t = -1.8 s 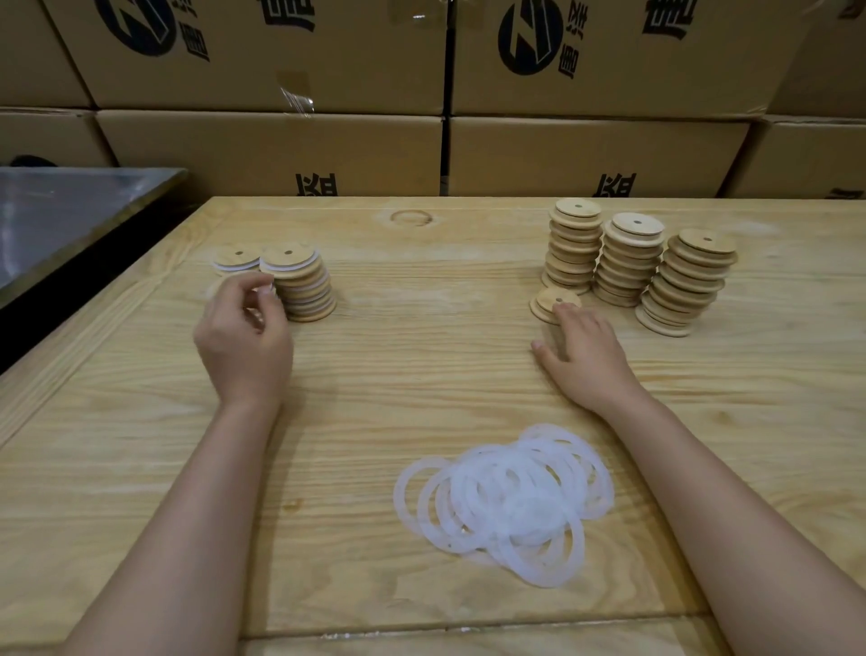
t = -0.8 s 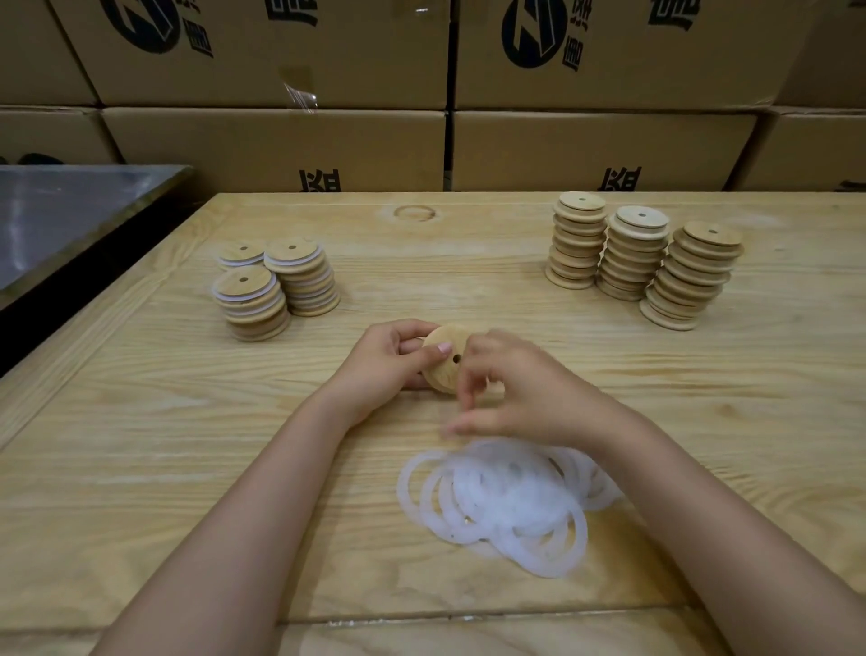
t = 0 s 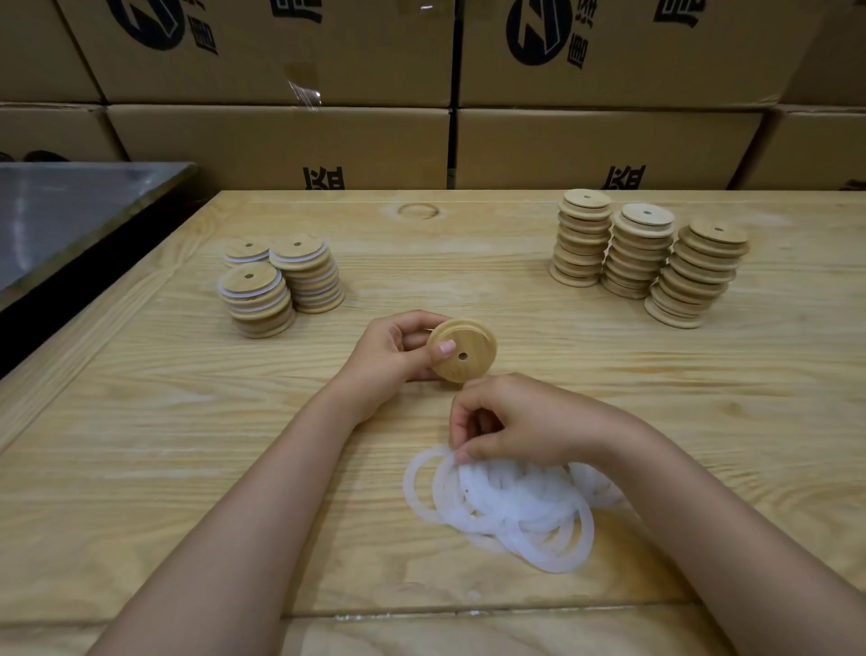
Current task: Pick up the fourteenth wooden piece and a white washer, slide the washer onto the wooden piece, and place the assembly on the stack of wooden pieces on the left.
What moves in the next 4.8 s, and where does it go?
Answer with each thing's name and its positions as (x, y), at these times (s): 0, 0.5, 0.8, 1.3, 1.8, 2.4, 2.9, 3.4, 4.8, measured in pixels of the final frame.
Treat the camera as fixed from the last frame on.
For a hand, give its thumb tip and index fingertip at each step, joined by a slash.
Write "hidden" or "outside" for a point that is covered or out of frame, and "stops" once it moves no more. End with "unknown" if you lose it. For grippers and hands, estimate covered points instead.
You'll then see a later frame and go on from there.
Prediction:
round wooden disc with hole: (463, 352) (468, 351) (479, 358) (478, 358) (478, 351) (478, 340) (478, 345) (477, 346) (460, 338)
white ring washer: (476, 473) (489, 359) (485, 358) (478, 355) (478, 351) (478, 342) (477, 346) (477, 349) (462, 341)
left hand: (452, 346)/(458, 329) (459, 340)/(462, 331) (468, 348)/(478, 327) (460, 339)/(468, 328) (450, 344)/(441, 346) (448, 338)/(441, 341) (450, 349)/(442, 349) (443, 351)/(440, 346) (450, 333)/(449, 322)
right hand: (451, 456)/(454, 452) (484, 334)/(489, 334) (485, 327)/(491, 331) (491, 330)/(495, 333) (500, 334)/(500, 336) (503, 327)/(505, 327) (501, 333)/(504, 332) (502, 334)/(506, 333) (489, 337)/(490, 347)

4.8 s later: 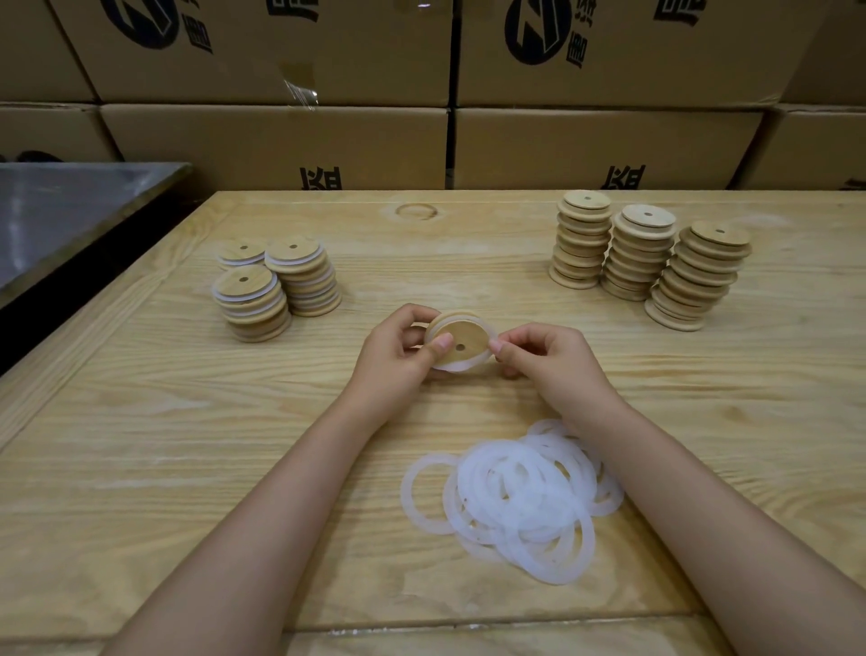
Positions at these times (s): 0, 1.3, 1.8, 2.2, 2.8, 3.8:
left hand: (448, 337)/(447, 326) (437, 328)/(434, 318) (434, 323)/(430, 316) (447, 326)/(440, 317) (440, 321)/(436, 314) (470, 380)/(448, 314)
right hand: (487, 341)/(488, 352) (484, 342)/(485, 353) (475, 343)/(479, 358) (485, 342)/(481, 352) (476, 344)/(475, 359) (467, 354)/(465, 331)

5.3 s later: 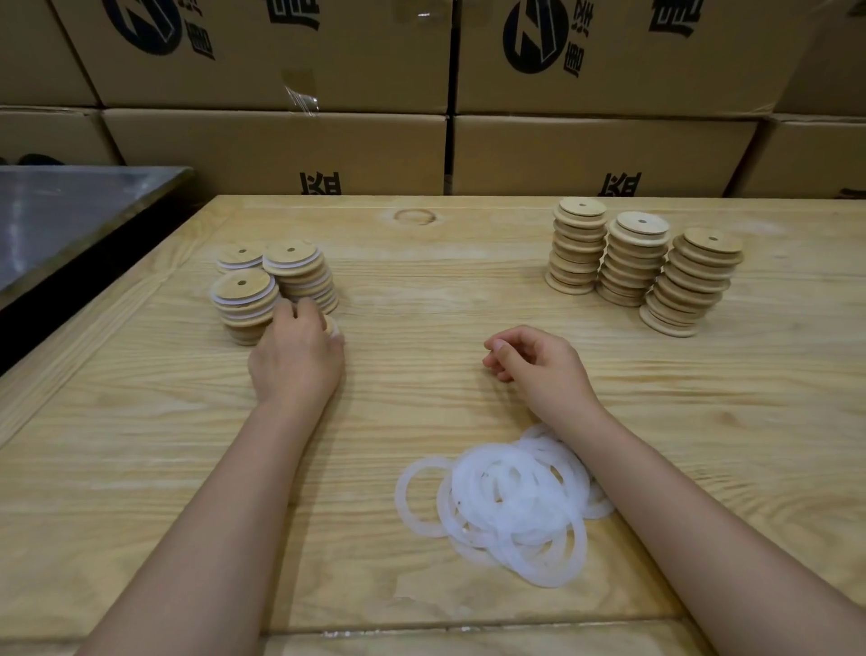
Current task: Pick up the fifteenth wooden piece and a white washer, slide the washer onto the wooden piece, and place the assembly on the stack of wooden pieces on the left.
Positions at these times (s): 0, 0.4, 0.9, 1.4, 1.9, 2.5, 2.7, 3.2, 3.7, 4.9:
round wooden disc with hole: (329, 327) (302, 333) stops
white ring washer: (334, 329) (301, 338) stops
round wooden disc with hole: (712, 243) (712, 243) (706, 242) (719, 223) (454, 335) (461, 353) (462, 356) (466, 358) (462, 358) (459, 344)
white ring washer: hidden hidden hidden hidden hidden (501, 479) (482, 426) (470, 369) (459, 356) (461, 347)
left hand: (336, 332)/(314, 324) (378, 326)/(359, 341) (408, 344)/(391, 357) (407, 340)/(394, 354) (439, 338)/(450, 337) (446, 358)/(456, 345) (447, 362)/(457, 347) (446, 355)/(448, 332) (443, 336)/(440, 338) (430, 337)/(425, 337)
right hand: (496, 342)/(484, 346) (582, 301)/(577, 287) (679, 255)/(710, 245) (689, 236)/(728, 228) (447, 370)/(464, 318) (492, 472)/(490, 455) (473, 415)/(485, 405) (468, 341)/(474, 340) (475, 333)/(479, 334) (490, 335)/(489, 338)

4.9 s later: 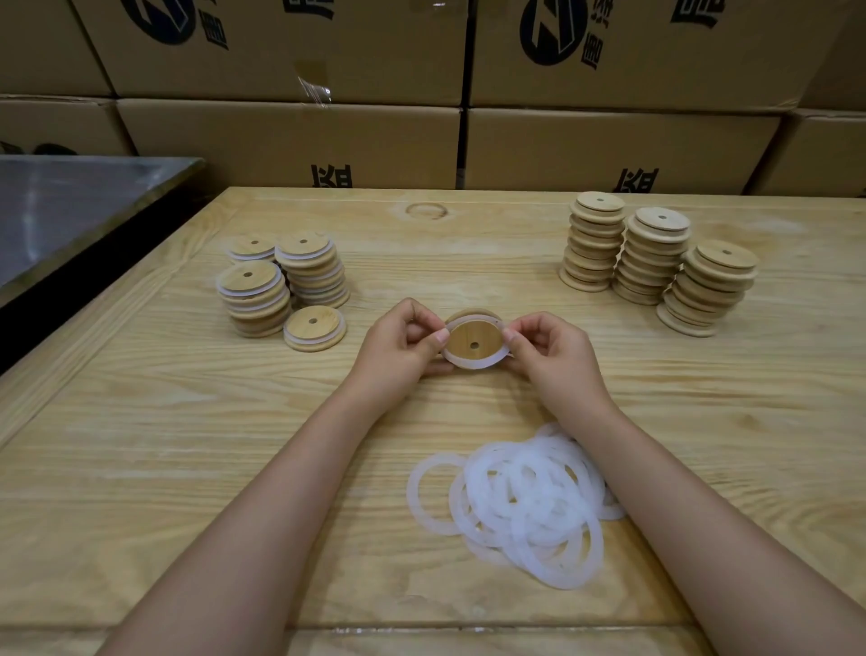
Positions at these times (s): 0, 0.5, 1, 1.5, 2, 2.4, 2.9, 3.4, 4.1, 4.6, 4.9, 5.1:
round wooden disc with hole: (475, 339) (462, 338) (458, 333) (450, 324) (461, 324) (452, 330) (450, 327) (451, 327) (453, 326) (450, 329) (454, 328) (460, 332)
white ring washer: (475, 342) (461, 338) (458, 332) (451, 322) (460, 322) (451, 328) (449, 326) (450, 327) (451, 325) (450, 330) (453, 329) (459, 333)
left hand: (443, 332)/(438, 332) (451, 327)/(459, 326) (446, 319)/(457, 324) (434, 309)/(450, 315) (447, 318)/(447, 317) (445, 314)/(464, 321) (443, 314)/(456, 313) (444, 322)/(451, 311) (446, 322)/(439, 312) (443, 319)/(446, 316) (446, 326)/(452, 310) (444, 312)/(456, 320)
right hand: (504, 331)/(503, 334) (491, 339)/(491, 344) (486, 338)/(486, 345) (476, 347)/(481, 356) (485, 335)/(483, 347) (480, 340)/(476, 352) (477, 344)/(474, 356) (473, 343)/(475, 356) (471, 341)/(469, 354) (457, 353)/(469, 364) (473, 340)/(475, 357) (488, 334)/(480, 350)

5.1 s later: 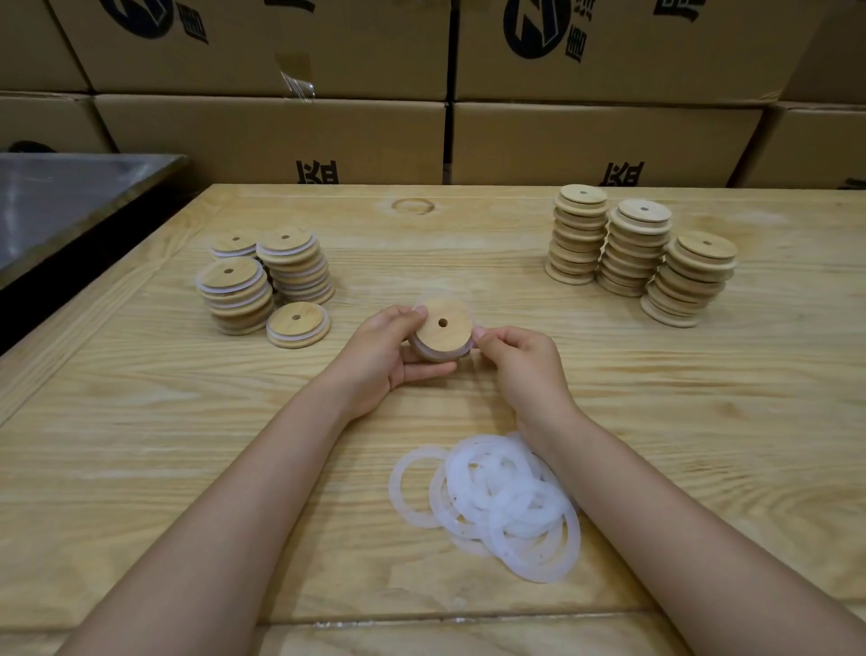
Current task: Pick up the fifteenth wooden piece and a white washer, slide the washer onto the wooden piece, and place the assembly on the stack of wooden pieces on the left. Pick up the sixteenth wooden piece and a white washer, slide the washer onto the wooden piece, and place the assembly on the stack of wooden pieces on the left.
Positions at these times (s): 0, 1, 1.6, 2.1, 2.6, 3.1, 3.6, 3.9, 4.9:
round wooden disc with hole: (442, 326) (436, 318) (438, 319) (435, 321) (425, 327) (307, 311) (306, 308) (287, 307) (287, 307)
white ring washer: (442, 327) (437, 321) (440, 322) (436, 325) (428, 331) (312, 315) (309, 312) (306, 312) (293, 312)
left hand: (427, 306)/(440, 315) (415, 304)/(422, 311) (421, 309)/(439, 308) (462, 339)/(444, 300) (451, 349)/(420, 287) (329, 321)/(278, 295) (324, 320)/(284, 307) (360, 306)/(346, 297) (389, 327)/(380, 332)
right hand: (471, 328)/(464, 344) (452, 339)/(449, 354) (457, 331)/(463, 345) (458, 331)/(458, 305) (462, 337)/(455, 319) (469, 328)/(455, 330) (468, 331)/(453, 333) (511, 312)/(497, 313) (692, 238)/(727, 240)

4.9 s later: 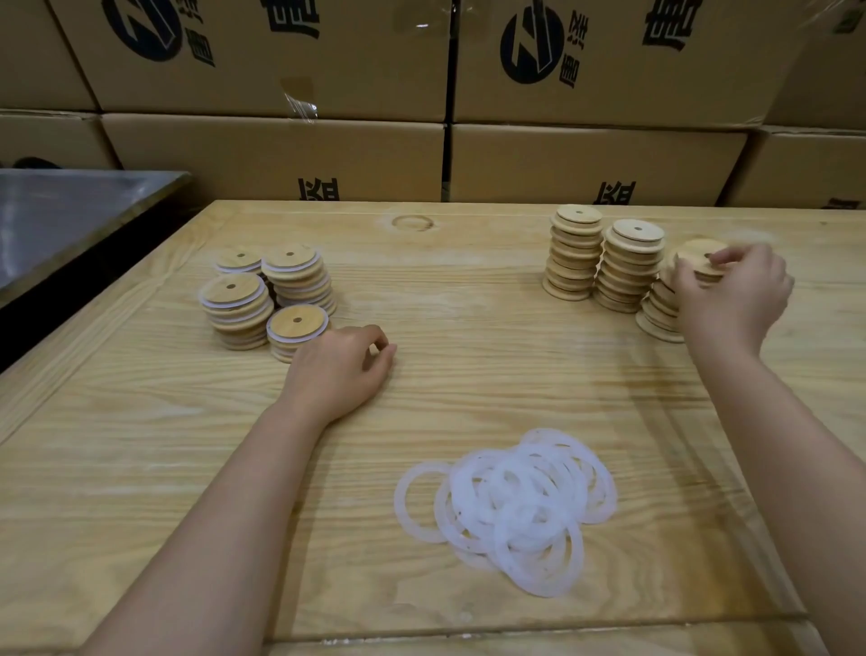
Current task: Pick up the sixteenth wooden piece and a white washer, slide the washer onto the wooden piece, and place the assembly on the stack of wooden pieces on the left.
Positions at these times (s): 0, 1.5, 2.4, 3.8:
round wooden disc with hole: (701, 257) (456, 359) (472, 362) (470, 360)
white ring washer: hidden (488, 465) (474, 367) (470, 362)
left hand: (391, 342)/(383, 347) (442, 355)/(454, 356) (469, 354)/(478, 338) (442, 337)/(441, 342)
right hand: (685, 257)/(718, 259) (472, 439)/(477, 437) (483, 344)/(490, 344) (489, 339)/(487, 340)

